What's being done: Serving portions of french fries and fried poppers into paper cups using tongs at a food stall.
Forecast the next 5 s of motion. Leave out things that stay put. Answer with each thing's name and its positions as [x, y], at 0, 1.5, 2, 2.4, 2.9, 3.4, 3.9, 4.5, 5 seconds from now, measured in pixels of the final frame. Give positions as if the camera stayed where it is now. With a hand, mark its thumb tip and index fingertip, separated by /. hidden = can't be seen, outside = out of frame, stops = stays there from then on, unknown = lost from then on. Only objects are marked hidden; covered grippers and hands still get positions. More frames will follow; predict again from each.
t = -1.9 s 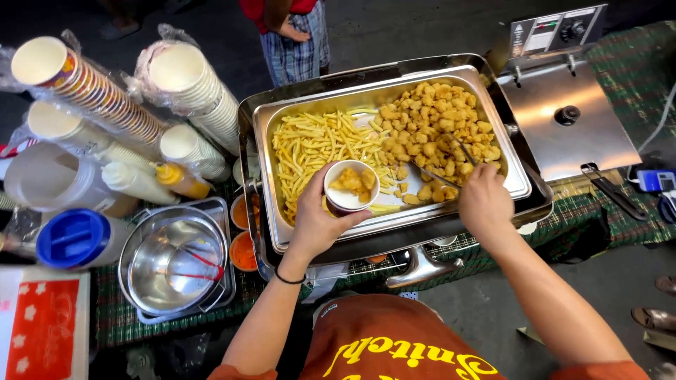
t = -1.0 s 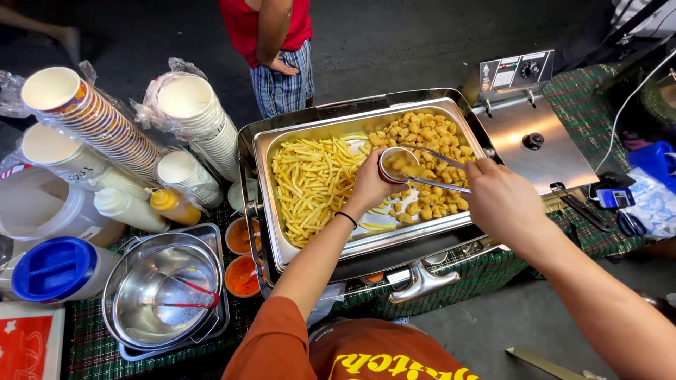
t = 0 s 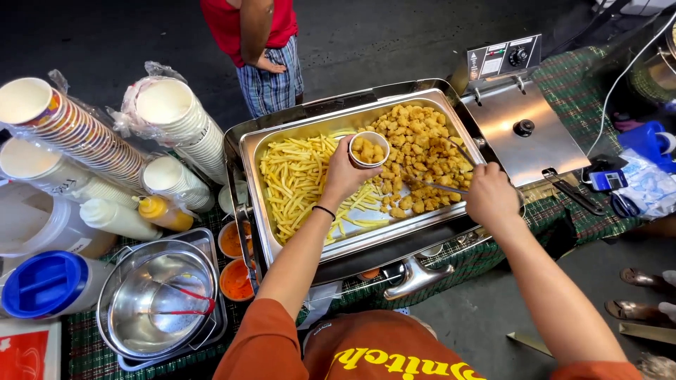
metal serving tongs: [452, 175] [458, 177] [454, 166] [442, 169] [459, 178] [463, 171] [448, 185] [443, 178] [583, 176]
printed paper cup: [369, 151] [375, 154] [376, 162] [385, 157] [380, 155] [376, 157] [370, 158] [381, 163] [448, 181]
left hand: [384, 173]/[358, 137] [390, 175]/[367, 138] [389, 183]/[370, 146] [399, 179]/[379, 142] [397, 175]/[374, 141] [391, 177]/[369, 142] [386, 180]/[361, 144] [395, 185]/[373, 148] [463, 209]/[437, 160]
right hand: [468, 197]/[483, 173] [481, 197]/[482, 178] [481, 191]/[480, 171] [467, 198]/[468, 170] [480, 204]/[487, 181] [485, 198]/[489, 176] [471, 209]/[470, 190] [472, 209]/[471, 178] [585, 222]/[605, 196]

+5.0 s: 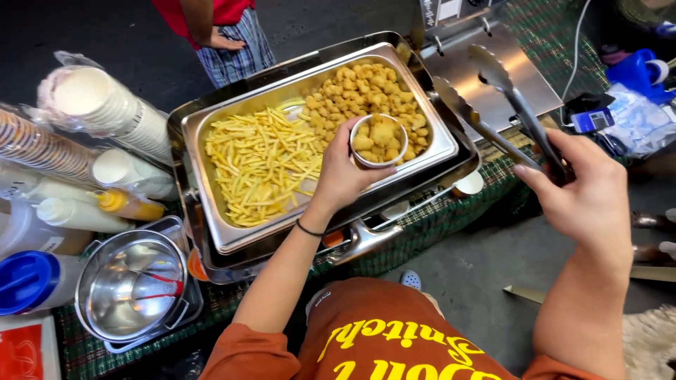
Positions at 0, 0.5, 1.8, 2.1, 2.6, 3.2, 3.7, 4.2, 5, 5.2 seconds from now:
metal serving tongs: [507, 118] [619, 175] [400, 130] stops
printed paper cup: [378, 141] [498, 217] [457, 247] [457, 248] [393, 286] [343, 337] [339, 364] [280, 360] [261, 312] [260, 310]
left hand: [395, 169]/[366, 120] [508, 240]/[479, 193] [483, 258]/[428, 227] [488, 267]/[433, 232] [413, 296]/[365, 274] [372, 343]/[315, 323] [367, 368]/[308, 348] [305, 366]/[272, 371] [268, 323]/[274, 331] [264, 324]/[269, 329]
right hand: [520, 168]/[540, 137] [632, 220]/[643, 198] [466, 259]/[438, 210] [451, 262]/[433, 219] [396, 293]/[374, 251] [350, 349]/[320, 302] [348, 365]/[313, 336] [296, 359]/[275, 313] [266, 326]/[268, 280] [266, 323]/[268, 281]

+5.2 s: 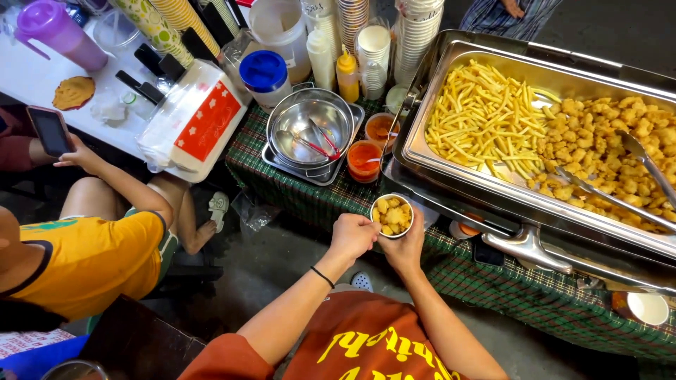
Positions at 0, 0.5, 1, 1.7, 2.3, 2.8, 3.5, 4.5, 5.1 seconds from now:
metal serving tongs: [632, 190] [632, 190] [632, 190] [632, 190] [662, 190] [662, 206] outside [643, 204] [647, 205]
printed paper cup: [392, 215] [361, 209] [358, 195] stops
printed paper cup: hidden [429, 241] [490, 299] [510, 277] [554, 241] [604, 160] [604, 139] [601, 112] [591, 192]
left hand: [379, 229]/[379, 235] [350, 221]/[352, 224] [350, 200]/[350, 201] [519, 309]/[519, 252] [574, 268]/[554, 215] [598, 194]/[598, 141] [602, 165]/[598, 127] [604, 142]/[598, 98] [614, 219]/[579, 167]
right hand: [375, 231]/[407, 204] [409, 251]/[445, 233] [461, 295]/[512, 298] [509, 303]/[557, 257] outside [660, 249]/outside outside [656, 236]/outside outside

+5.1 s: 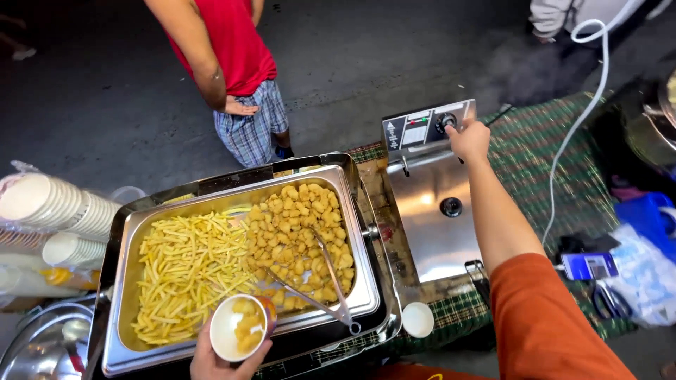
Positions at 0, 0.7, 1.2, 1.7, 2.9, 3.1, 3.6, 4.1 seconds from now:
printed paper cup: [241, 327] [260, 345] outside outside [284, 370] [279, 377] outside outside
steel fryer lid with black knob: [448, 210] [448, 210] [451, 209] [440, 198] hidden hidden hidden hidden
wire fryer basket with black handle: hidden hidden hidden hidden [440, 209] [447, 198] [452, 181] [450, 185]
left hand: [268, 341]/[226, 308] [293, 354]/[242, 325] outside/[241, 360] outside/[222, 372] outside/[266, 343] outside/[262, 351] outside/[249, 363] outside/[243, 373]
right hand: [447, 127]/[463, 126] [443, 186]/[453, 173] [445, 208]/[448, 202] [438, 204]/[432, 189] [479, 300]/[489, 296] [489, 295]/[497, 290] [509, 258]/[526, 248] [501, 269]/[524, 268]

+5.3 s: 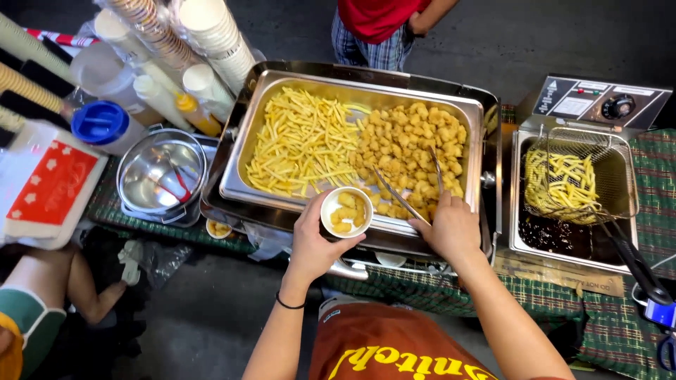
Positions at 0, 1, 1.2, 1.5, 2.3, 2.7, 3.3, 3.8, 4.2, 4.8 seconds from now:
metal serving tongs: [418, 188] [414, 160] [412, 143] [393, 129] [419, 180] [423, 150] [400, 146] [405, 183] [417, 171] [393, 155]
printed paper cup: [346, 212] [354, 122] [369, 134] [372, 129] [367, 124] [371, 134] [375, 136] [365, 125] [366, 137] [374, 138]
left hand: [363, 237]/[334, 191] [353, 149]/[354, 110] [369, 157]/[371, 122] [375, 153]/[375, 120] [366, 147]/[365, 111] [369, 157]/[370, 122] [375, 161]/[376, 125] [366, 149]/[362, 112] [366, 161]/[366, 122] [375, 162]/[373, 126]
right hand: [413, 226]/[447, 198] [440, 194]/[441, 178] [438, 175]/[443, 158] [419, 169]/[432, 147] [441, 215]/[448, 191] [452, 190]/[458, 170] [424, 187]/[436, 161] [423, 214]/[440, 186] [441, 207]/[448, 186] [416, 198]/[425, 171]

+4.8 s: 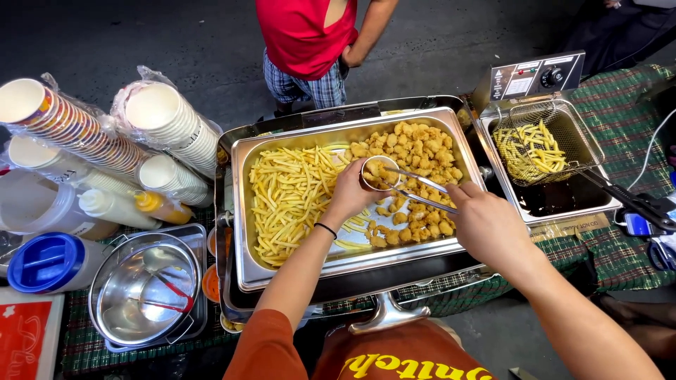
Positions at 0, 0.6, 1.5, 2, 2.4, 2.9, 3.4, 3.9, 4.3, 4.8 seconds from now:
metal serving tongs: [425, 190] [510, 252] [476, 213] [478, 204] [463, 208] [505, 283] [489, 293] [475, 302] stops
printed paper cup: [380, 174] [361, 177] [380, 189] [391, 196] [395, 198] [385, 185] [393, 190] [395, 201] [419, 226] [444, 250]
wire fryer basket with black handle: [540, 142] [540, 142] [540, 142] [540, 142] [540, 142] [540, 142] [540, 142] [540, 142] [543, 143] [570, 147]
left hand: [392, 197]/[372, 162] [375, 197]/[353, 163] [394, 213]/[370, 176] [403, 219]/[381, 181] [404, 222]/[389, 179] [398, 209]/[380, 168] [405, 218]/[387, 171] [414, 224]/[388, 181] [446, 244]/[407, 207] [471, 273]/[427, 235]
right hand: [456, 220]/[452, 192] [533, 296]/[539, 241] [509, 238]/[509, 218] [510, 227]/[508, 207] [505, 236]/[501, 203] [545, 335]/[531, 293] [471, 289]/[468, 286] [599, 195]/[641, 195] [608, 198]/[598, 203] [632, 235]/[626, 244]

